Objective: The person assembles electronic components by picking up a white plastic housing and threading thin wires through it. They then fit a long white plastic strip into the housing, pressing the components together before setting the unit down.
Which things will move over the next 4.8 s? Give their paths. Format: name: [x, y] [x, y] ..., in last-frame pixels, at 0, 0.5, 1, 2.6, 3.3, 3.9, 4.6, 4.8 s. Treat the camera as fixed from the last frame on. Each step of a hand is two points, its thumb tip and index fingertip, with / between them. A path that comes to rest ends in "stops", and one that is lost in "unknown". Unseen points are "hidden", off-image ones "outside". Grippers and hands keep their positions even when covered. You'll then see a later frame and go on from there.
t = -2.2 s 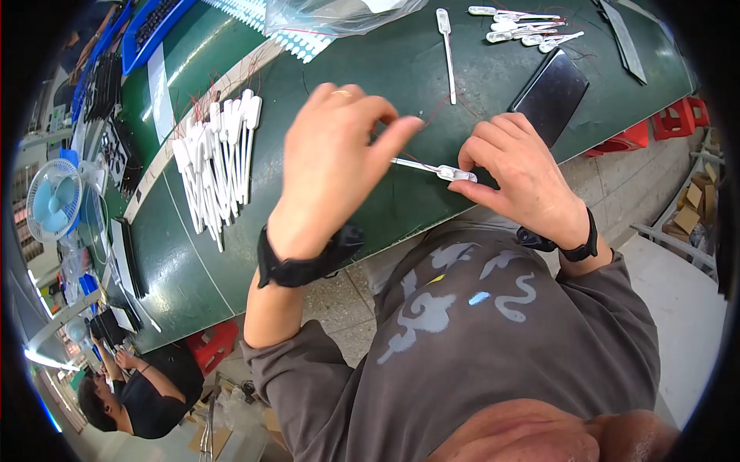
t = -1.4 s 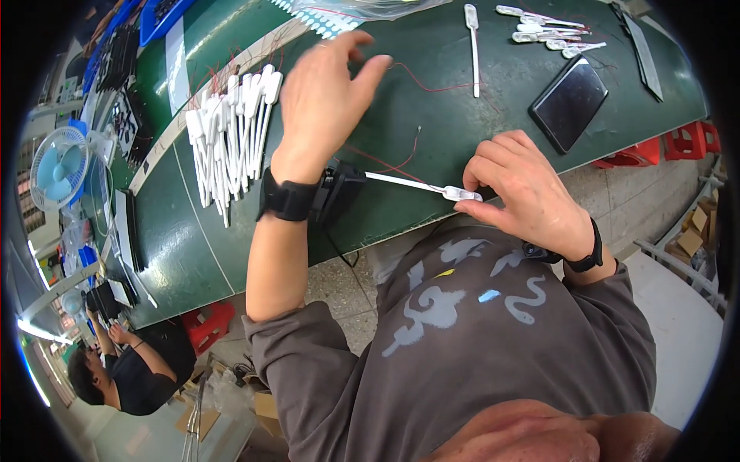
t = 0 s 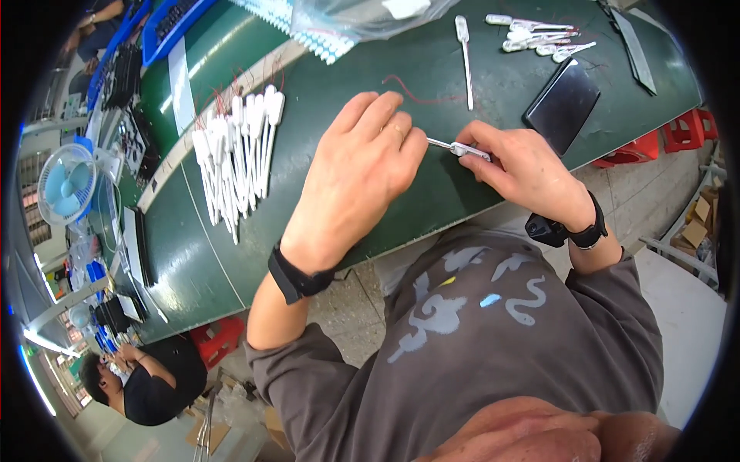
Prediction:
white plastic long-stemmed housing with thin red and black wires: [442, 144] [373, 68] [357, 77] [334, 93] [330, 99] [362, 50] [389, 30] [372, 41]
left hand: [396, 150]/[408, 141] [347, 92]/[344, 79] [312, 81]/[311, 73] [253, 87]/[261, 74] [262, 84]/[270, 67] [327, 105]/[329, 82] [332, 91]/[353, 95] [336, 79]/[359, 83]
right hand: [469, 163]/[473, 148] [411, 107]/[410, 90] [397, 114]/[383, 101] [394, 123]/[354, 93] [393, 121]/[352, 92] [394, 91]/[379, 72] [398, 70]/[374, 66] [389, 89]/[371, 73]

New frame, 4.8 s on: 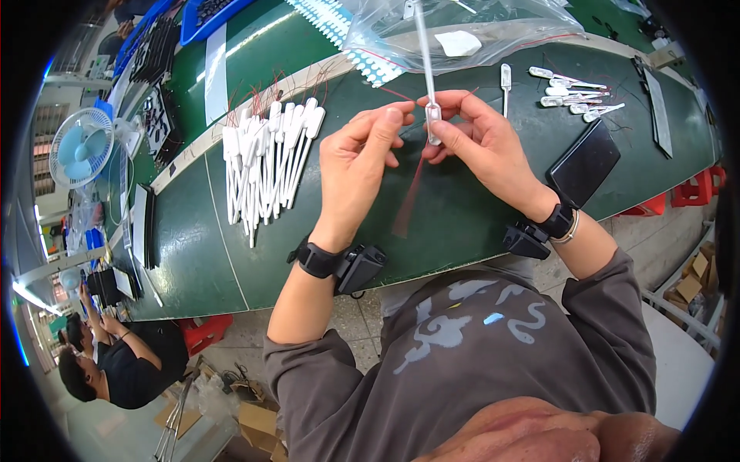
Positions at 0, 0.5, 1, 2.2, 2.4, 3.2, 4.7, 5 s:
white plastic long-stemmed housing with thin red and black wires: [428, 75] [395, 92] [445, 125] [448, 180] [441, 199] [454, 182] [456, 192] [454, 193]
left hand: [388, 107]/[407, 114] [412, 125]/[421, 126] [423, 152]/[434, 152] [406, 220]/[390, 170] [389, 209]/[381, 161] [410, 198]/[407, 190] [404, 210]/[409, 198] [428, 213]/[429, 195]
right hand: [436, 127]/[420, 106] [424, 146]/[422, 128] [442, 107]/[425, 107] [480, 155]/[473, 146] [489, 175]/[486, 166] [493, 186]/[490, 178] stops

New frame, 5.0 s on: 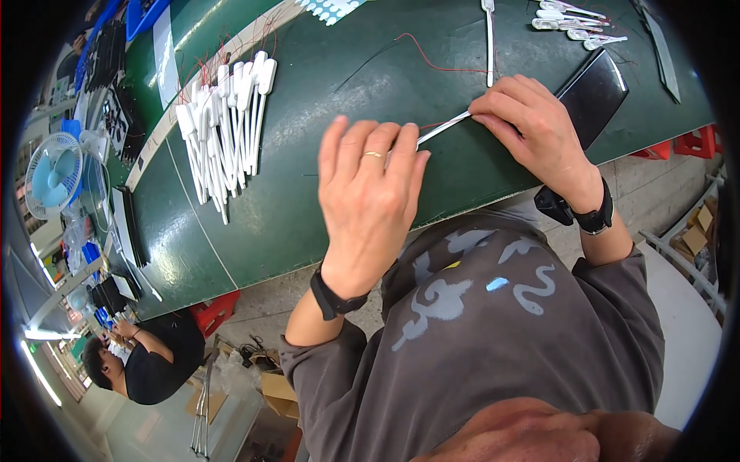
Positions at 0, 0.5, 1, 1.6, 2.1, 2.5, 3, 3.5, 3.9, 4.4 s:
white plastic long-stemmed housing with thin red and black wires: [439, 129] [443, 129] [444, 130] [449, 131] [451, 132] [452, 135] [452, 137] [432, 147] stops
left hand: [411, 156]/[409, 134] [408, 136]/[413, 115] [417, 125]/[423, 111] [404, 165]/[406, 147] [415, 171]/[408, 151] [409, 166]/[404, 148] [407, 167]/[405, 150] [408, 166]/[407, 149] [412, 165]/[418, 149] [410, 167]/[419, 152]
right hand: [487, 116]/[482, 110] [488, 116]/[484, 110] [488, 114]/[484, 108] [490, 111]/[486, 105] [494, 114]/[490, 108] [505, 126]/[493, 120] [487, 134]/[470, 122] [451, 150]/[441, 141] [457, 153]/[443, 145] [449, 149]/[443, 140]

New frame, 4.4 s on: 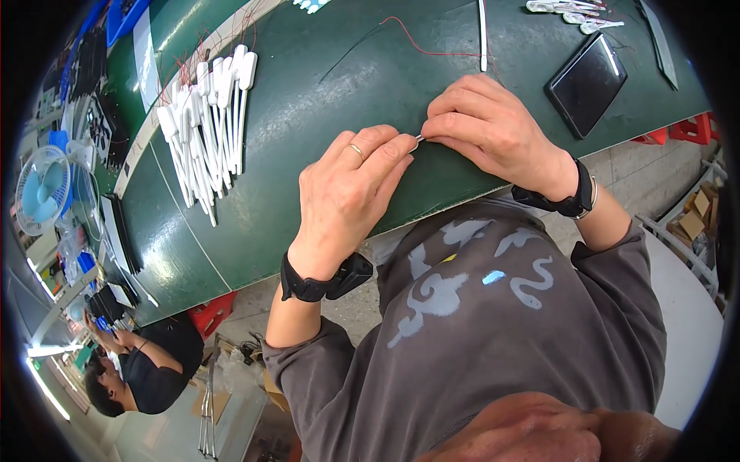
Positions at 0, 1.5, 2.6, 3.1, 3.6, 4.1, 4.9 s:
left hand: [401, 158]/[409, 142] [390, 162]/[399, 144] [391, 158]/[387, 140] [400, 157]/[404, 124] [402, 161]/[403, 119] [372, 142]/[382, 120] [374, 129]/[373, 118]

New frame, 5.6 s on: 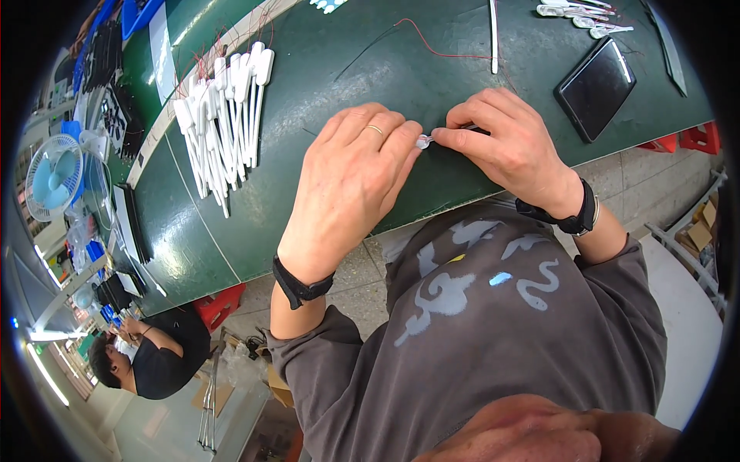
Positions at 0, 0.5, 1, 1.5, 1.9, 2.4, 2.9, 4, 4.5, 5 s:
white plastic long-stemmed housing with thin red and black wires: [430, 139] [429, 140] [425, 144] [448, 132] [457, 126] stops
left hand: [404, 148]/[411, 129] [409, 150]/[416, 137] [408, 149]/[418, 135] [418, 156]/[427, 144] [412, 157]/[420, 142] [414, 153]/[418, 142] [409, 157]/[419, 143] [405, 160]/[418, 143] [409, 156]/[419, 142] [409, 153]/[417, 143]
right hand: [461, 143]/[445, 133] [457, 140]/[445, 133] [453, 138]/[445, 132] [484, 130]/[470, 120] [513, 124]/[507, 110] [512, 118]/[516, 109] [507, 116]/[513, 109] [517, 125]/[508, 108] [518, 136]/[508, 111] [519, 133]/[509, 111]

